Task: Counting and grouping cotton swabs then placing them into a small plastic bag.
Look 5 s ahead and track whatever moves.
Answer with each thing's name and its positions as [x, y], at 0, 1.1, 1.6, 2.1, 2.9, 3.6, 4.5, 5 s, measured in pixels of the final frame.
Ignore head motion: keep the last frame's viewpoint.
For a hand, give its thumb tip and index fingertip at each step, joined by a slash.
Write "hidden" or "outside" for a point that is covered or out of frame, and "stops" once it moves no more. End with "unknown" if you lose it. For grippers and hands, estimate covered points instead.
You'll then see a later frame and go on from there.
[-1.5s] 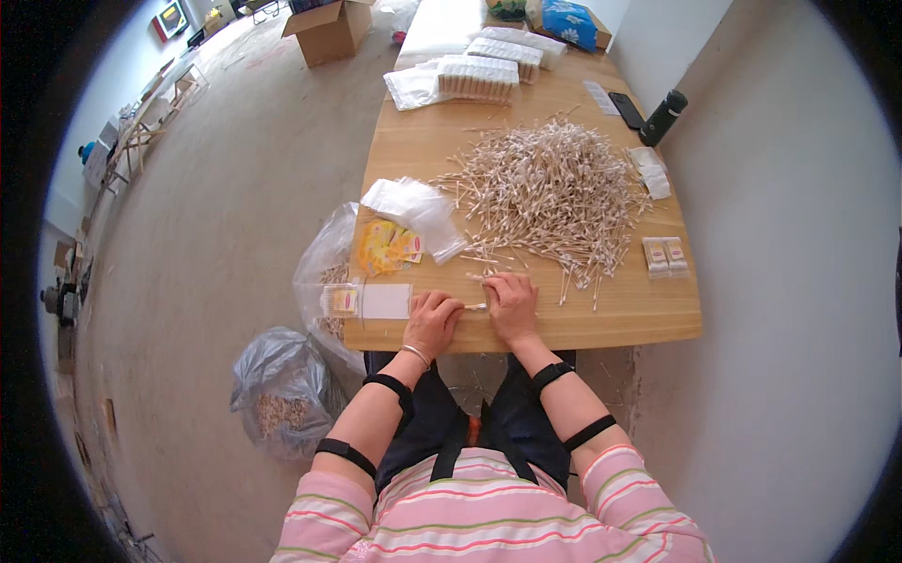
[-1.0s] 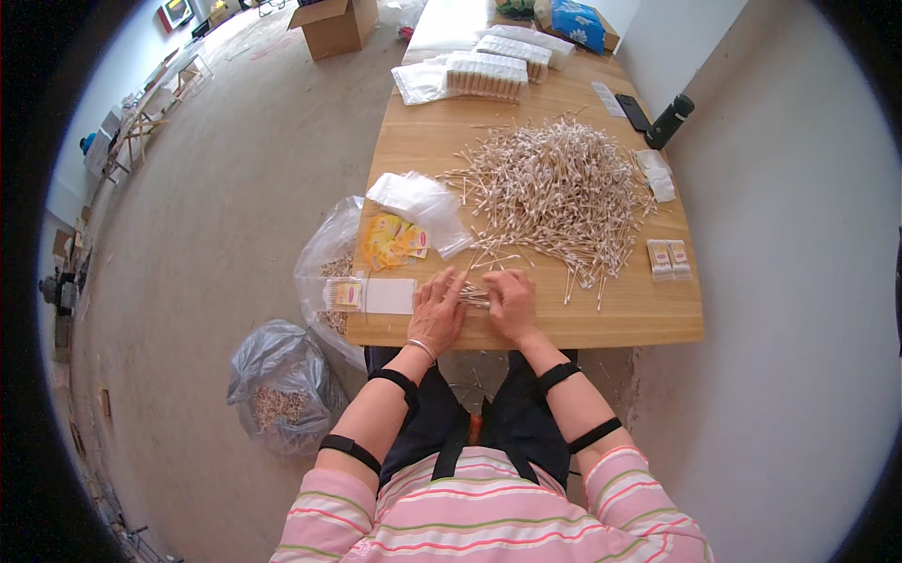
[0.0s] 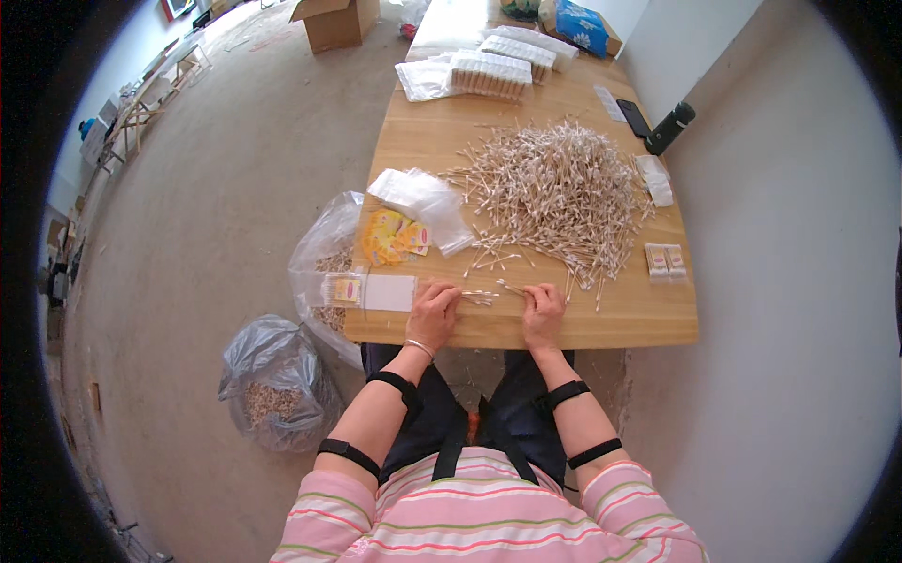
bunch of cotton swabs: [469, 296] [471, 301] [450, 307] [456, 302] [450, 301] [447, 295] [438, 298] [436, 297]
left hand: [457, 299]/[458, 291] [461, 312]/[462, 284] [426, 283]/[428, 265] [446, 292]/[445, 277] [425, 281]/[430, 268] [419, 276]/[424, 264] [410, 275]/[420, 259] [411, 276]/[418, 260]
right hand: [524, 295]/[524, 290] [487, 295]/[495, 269] [441, 340]/[461, 293] [450, 331]/[469, 285] [446, 328]/[467, 283] [445, 316]/[465, 274] [456, 285]/[457, 264] [447, 283]/[444, 271]

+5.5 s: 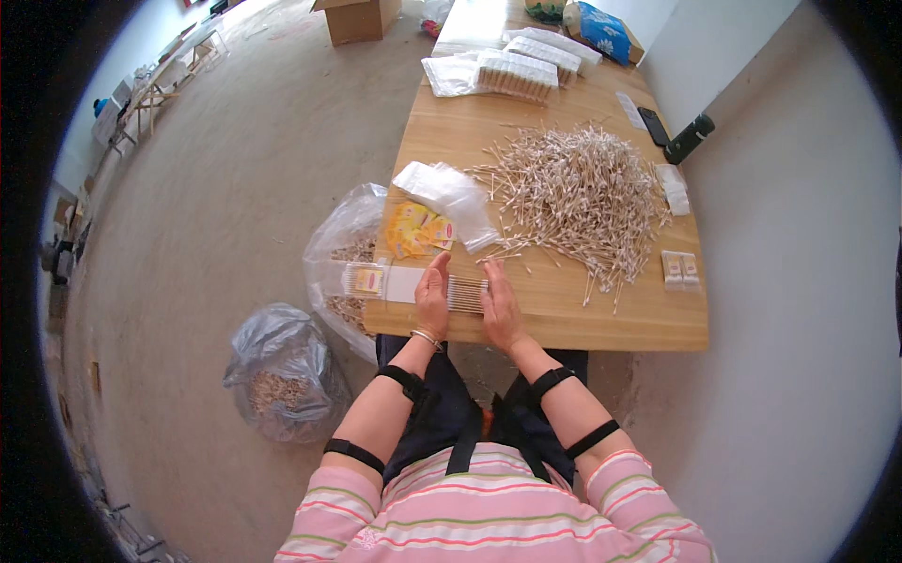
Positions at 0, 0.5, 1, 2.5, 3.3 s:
left hand: [432, 265]/[444, 252] [434, 265]/[446, 254] [462, 335]/[459, 305] [380, 303]/[377, 307] [436, 303]/[430, 306]
right hand: [479, 291]/[484, 263] [450, 323]/[475, 275] [458, 330]/[476, 272] unknown

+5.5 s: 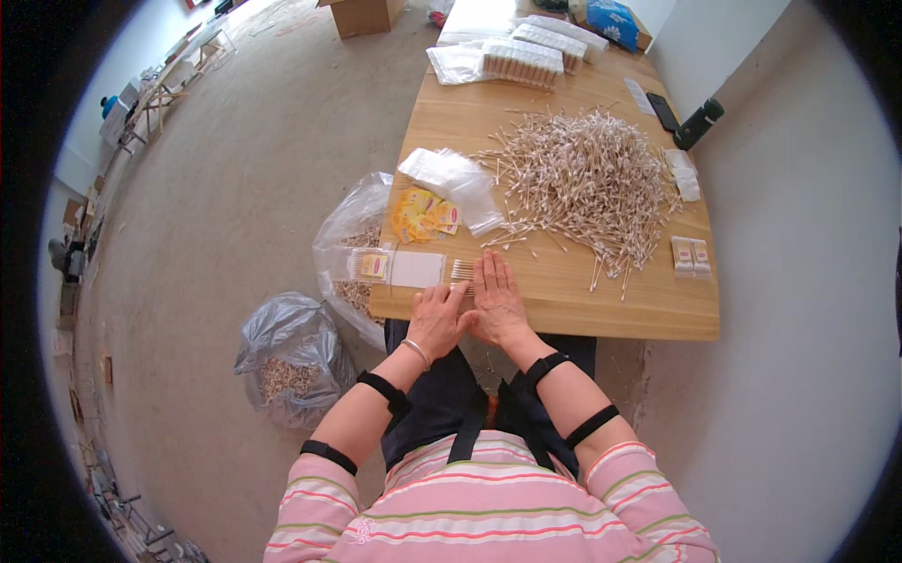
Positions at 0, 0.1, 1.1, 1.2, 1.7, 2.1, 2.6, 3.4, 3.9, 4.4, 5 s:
bunch of cotton swabs: [468, 277] [468, 277] [470, 276] [470, 277] [468, 278] [466, 280] [439, 275] [413, 271] [406, 270] hidden hidden
left hand: [475, 314]/[465, 280] [475, 314]/[465, 279] [465, 301]/[464, 269] [464, 298]/[464, 267] [462, 294]/[459, 260] [459, 282]/[454, 259] [423, 256]/[430, 242] [363, 254]/[351, 236] [366, 255]/[375, 262] [364, 251]/[369, 263] [360, 250]/[365, 259]
right hand: [471, 310]/[483, 259] [471, 309]/[482, 259] [462, 309]/[482, 258] [457, 313]/[481, 258] [459, 314]/[481, 261] [454, 315]/[479, 265] [429, 302]/[456, 263] [400, 299]/[428, 255] [392, 297]/[423, 254] unknown

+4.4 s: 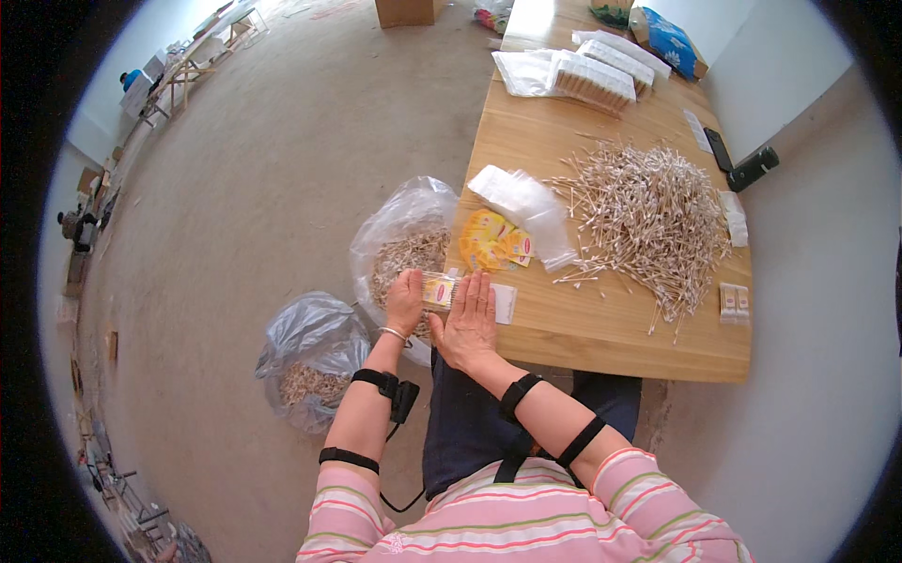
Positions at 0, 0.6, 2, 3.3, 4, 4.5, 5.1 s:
bunch of cotton swabs: hidden hidden [579, 286] [570, 311] [567, 316] [560, 314] [554, 310]
left hand: [418, 270]/[420, 281] [414, 268]/[416, 277] [507, 301]/[510, 276] [557, 317]/[560, 299] [556, 321]/[558, 316] [556, 321]/[560, 312] [556, 319]/[551, 284]

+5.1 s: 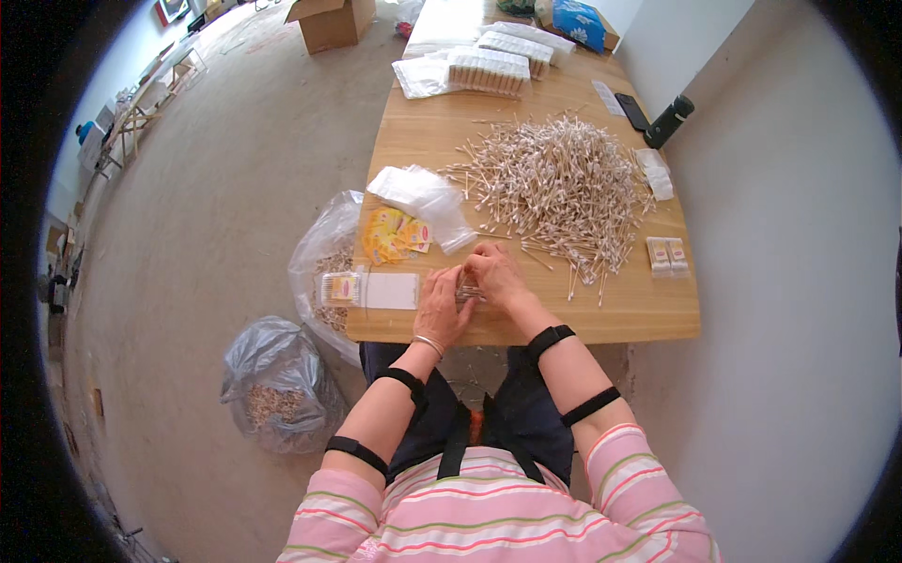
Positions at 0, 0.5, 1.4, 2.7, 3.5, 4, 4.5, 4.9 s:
left hand: [472, 300]/[459, 266] [480, 301]/[472, 274] [472, 296]/[473, 288] [439, 285]/[441, 262] [442, 276]/[443, 259] [430, 269]/[438, 253] unknown
right hand: [476, 270]/[470, 268] [513, 271]/[511, 264] [530, 287]/[530, 284] [455, 326]/[472, 281] [480, 280]/[492, 256] [478, 276]/[483, 254] [483, 281]/[485, 257] [452, 310]/[464, 270]

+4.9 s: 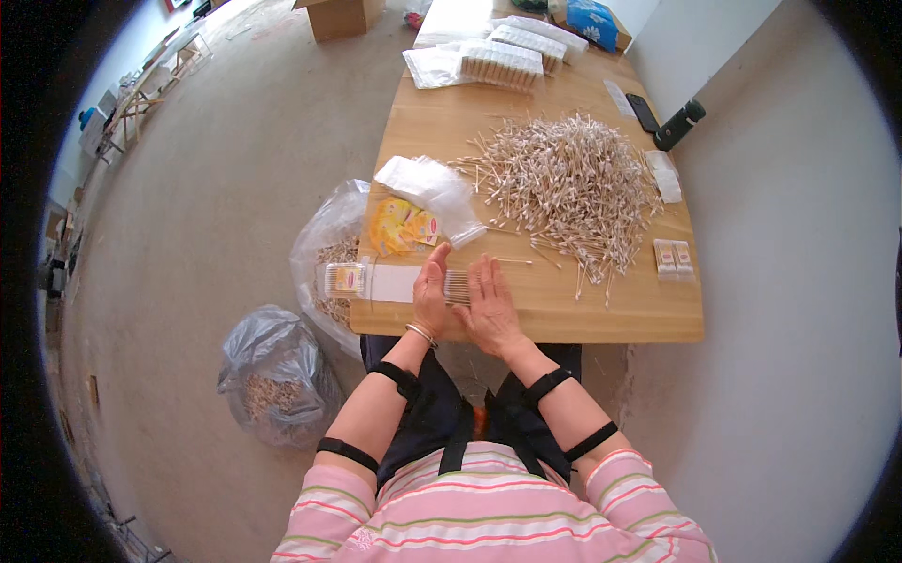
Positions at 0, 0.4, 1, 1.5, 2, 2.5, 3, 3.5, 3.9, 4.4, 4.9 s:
left hand: [432, 260]/[444, 245] [428, 258]/[444, 244] [430, 260]/[445, 246] [450, 291]/[452, 271] [460, 329]/[461, 302] [462, 329]/[458, 296] [465, 321]/[457, 292] [464, 316]/[456, 283] [464, 310]/[456, 279] [456, 310]/[455, 276] [456, 305]/[453, 273]
right hand: [458, 305]/[471, 264] [458, 310]/[471, 270] [467, 294]/[486, 261] [448, 325]/[474, 271] [455, 326]/[475, 271] [461, 324]/[476, 270] [462, 323]/[475, 270] [461, 321]/[475, 270] [460, 317]/[474, 270] [454, 319]/[475, 271] [453, 322]/[473, 273]

